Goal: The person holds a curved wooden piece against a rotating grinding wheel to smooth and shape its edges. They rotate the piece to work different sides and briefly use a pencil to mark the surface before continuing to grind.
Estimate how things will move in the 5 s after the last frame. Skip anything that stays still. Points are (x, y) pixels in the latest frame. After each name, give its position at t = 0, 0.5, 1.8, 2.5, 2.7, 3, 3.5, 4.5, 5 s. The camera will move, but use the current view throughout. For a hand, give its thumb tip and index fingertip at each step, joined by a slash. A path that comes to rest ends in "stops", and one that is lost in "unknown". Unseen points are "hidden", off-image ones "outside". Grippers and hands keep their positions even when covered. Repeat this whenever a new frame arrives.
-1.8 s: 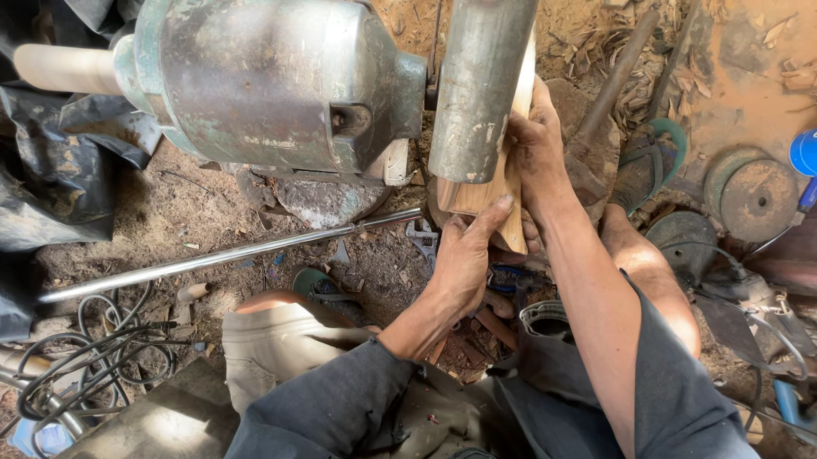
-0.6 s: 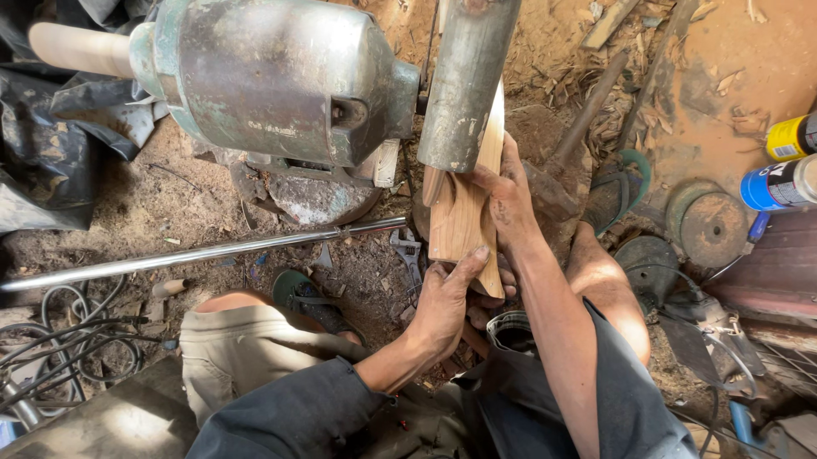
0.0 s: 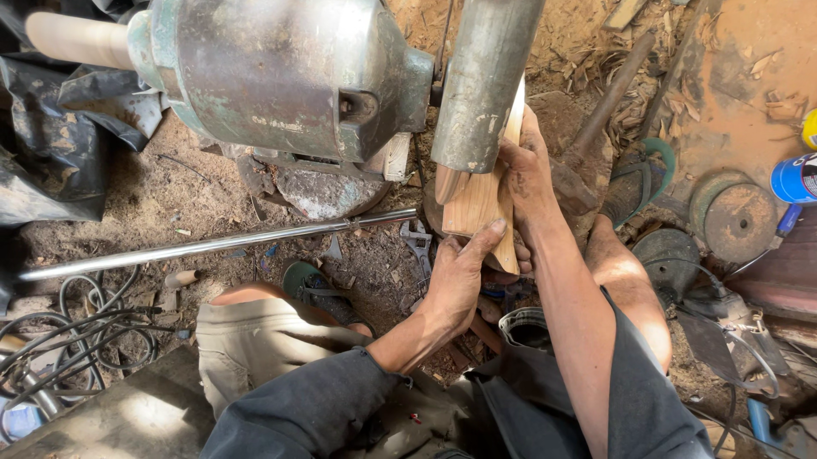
curved wooden piece: (503, 143) (495, 161) (513, 134) (515, 164) (517, 161) (518, 158) (520, 146) (552, 145) (645, 129)
left hand: (498, 223)/(514, 234) (490, 248)/(507, 255) (500, 206)/(514, 222) (507, 178)/(520, 191) (510, 176)/(522, 189) (507, 181)/(519, 191) (518, 249)/(516, 256) (528, 264)/(537, 277) (503, 302)/(450, 236)
right hand: (491, 138)/(502, 91) (480, 159)/(500, 111) (501, 117)/(506, 75) (512, 97)/(515, 63) (513, 91)/(518, 55) (510, 96)/(515, 57) (529, 129)/(510, 120) (555, 145)/(643, 99) (676, 134)/(668, 102)

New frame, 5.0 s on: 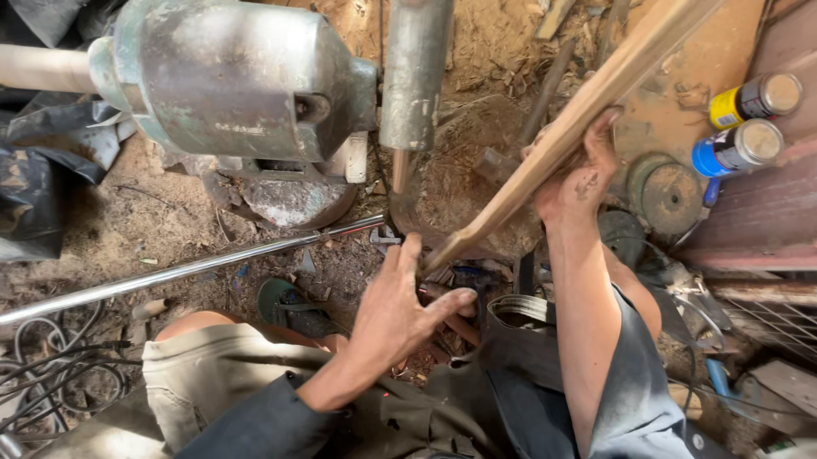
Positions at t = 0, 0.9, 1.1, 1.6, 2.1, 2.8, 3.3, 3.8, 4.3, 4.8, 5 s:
curved wooden piece: (572, 125) (491, 134) (483, 129) (478, 127) (473, 138) (485, 147) (466, 121) (466, 125) (462, 128) (462, 122) (462, 118)
left hand: (468, 290)/(414, 236) (415, 240)/(410, 231) (407, 233)/(411, 243) (404, 221)/(410, 233) (401, 220)/(409, 233) (413, 259)/(401, 256) (415, 234)/(421, 240) (404, 222)/(409, 238) (403, 222)/(408, 234) (400, 224)/(403, 235) (400, 225)/(403, 238)
right hand: (596, 127)/(587, 101) (515, 117)/(515, 92) (497, 112)/(507, 85) (480, 104)/(469, 88) (469, 96)/(474, 67) (529, 120)/(486, 113) (469, 120)/(493, 88) (454, 114)/(463, 82) (445, 107)/(451, 81) (444, 118)/(449, 85) (442, 117)/(448, 88)

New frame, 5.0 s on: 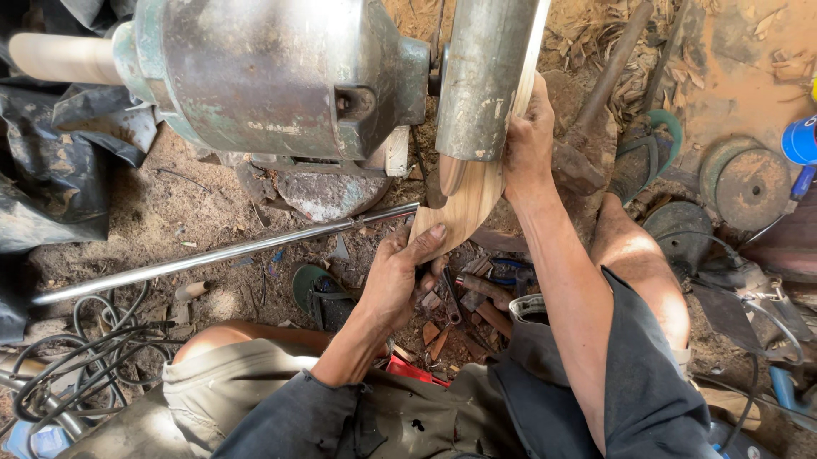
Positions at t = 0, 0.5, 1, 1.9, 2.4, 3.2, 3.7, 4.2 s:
curved wooden piece: (517, 102) (504, 124) (547, 114) (518, 100) (517, 110) (504, 131) (496, 151) (522, 170)
left hand: (441, 226)/(443, 239) (432, 261)/(434, 275) (456, 270)/(447, 260) (442, 215)/(446, 224) (443, 218)/(447, 227) (435, 243)/(440, 250) (435, 270)/(443, 272) (448, 309)/(432, 304)
right hand: (491, 99)/(500, 65) (484, 128)/(498, 90) (550, 142)/(523, 126) (500, 94)/(502, 72) (496, 102)/(502, 82) (487, 126)/(495, 108) (475, 154)/(485, 137) (546, 166)/(497, 175)

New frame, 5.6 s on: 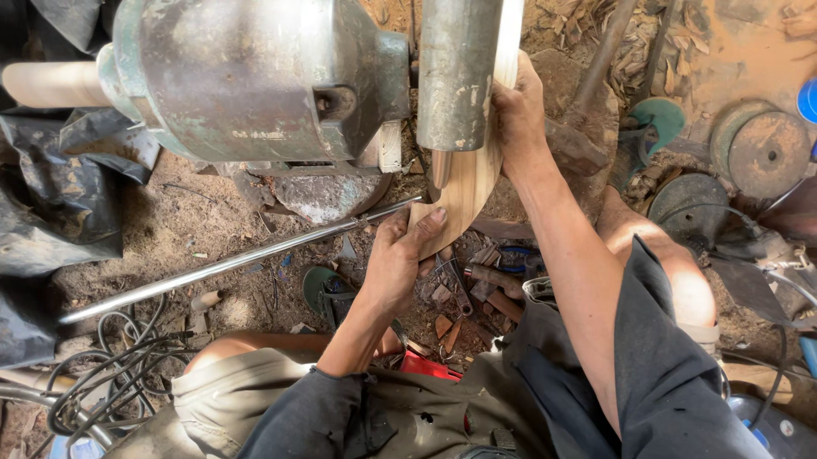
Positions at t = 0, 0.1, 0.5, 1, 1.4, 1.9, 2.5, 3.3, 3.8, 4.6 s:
curved wooden piece: (494, 115) (493, 113) (490, 127) (482, 150) (475, 176) (509, 173) (527, 155) (498, 112) (503, 106) (484, 141)
left hand: (440, 212)/(447, 213) (439, 215)/(445, 217) (436, 239)/(443, 240) (436, 272)/(443, 275) (444, 300)/(450, 308) (458, 331)/(451, 305) (461, 316)/(454, 301) (443, 207)/(449, 212) (443, 207)/(450, 208) (436, 250)/(447, 246)
right hand: (480, 68)/(481, 53) (479, 70)/(480, 57) (479, 94)/(480, 84) (468, 134)/(474, 113) (465, 165)/(474, 138) (539, 161)/(490, 174) (555, 151)/(499, 156) (489, 69)/(492, 42) (481, 66)/(483, 38) (476, 117)/(483, 88)

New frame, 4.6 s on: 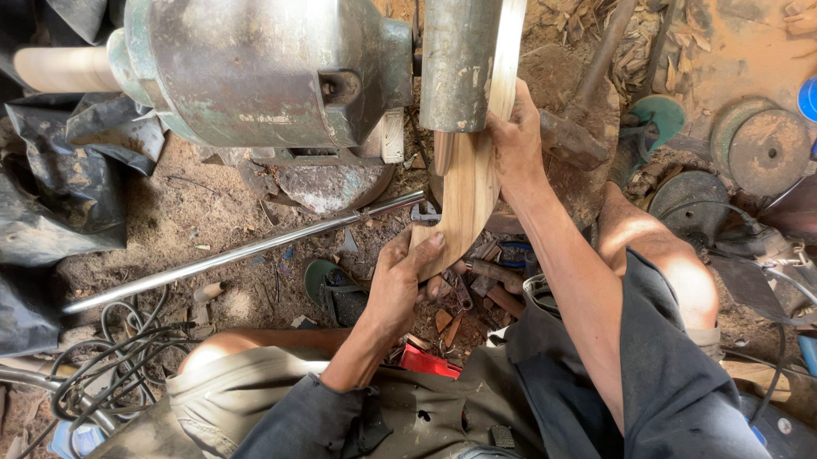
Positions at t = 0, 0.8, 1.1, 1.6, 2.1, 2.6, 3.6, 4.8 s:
curved wooden piece: (488, 128) (480, 186) (481, 202) (523, 176) (633, 248) (480, 306) (350, 232) (336, 214)
left hand: (439, 234)/(449, 232) (447, 313)/(455, 318) (451, 333)/(458, 337) (464, 337)/(463, 326) (435, 257)/(427, 251) (488, 296)/(492, 271) (366, 210)/(347, 199) (351, 199)/(331, 184)
right hand: (480, 105)/(486, 77) (472, 181)/(481, 153) (470, 206)/(481, 174) (535, 198)/(523, 173) (564, 270)/(561, 242) (606, 194)/(612, 162) (490, 182)/(487, 164) (476, 178)/(473, 156)

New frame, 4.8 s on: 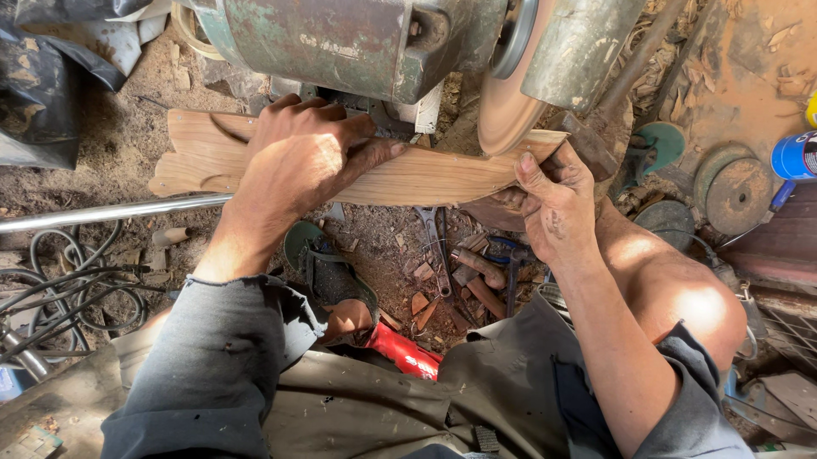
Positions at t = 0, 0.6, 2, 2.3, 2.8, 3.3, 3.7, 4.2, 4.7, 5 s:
curved wooden piece: (370, 168) (369, 169) (696, 316) (673, 320) (761, 210) outside (762, 100) (773, 104) (797, 97) (805, 109)
short yellow pencil: hidden hidden hidden hidden hidden hidden hidden hidden (793, 321) (761, 291)
left hand: (399, 152)/(372, 133) (399, 156)/(368, 138) (594, 323)/(572, 305) (712, 297)/(651, 237) (790, 213)/(743, 198) outside/(812, 168) (736, 112)/(734, 151) (750, 120)/(740, 157) (779, 144)/(762, 149) (791, 157)/(769, 157)
right hand: (525, 155)/(522, 133) (521, 160)/(517, 140) outside/(811, 302) (698, 357)/(675, 342) (574, 340)/(574, 336) (770, 237)/(750, 224) (758, 183)/(736, 169) (699, 215)/(688, 206) (771, 311)/(769, 292) (745, 288)/(746, 273)

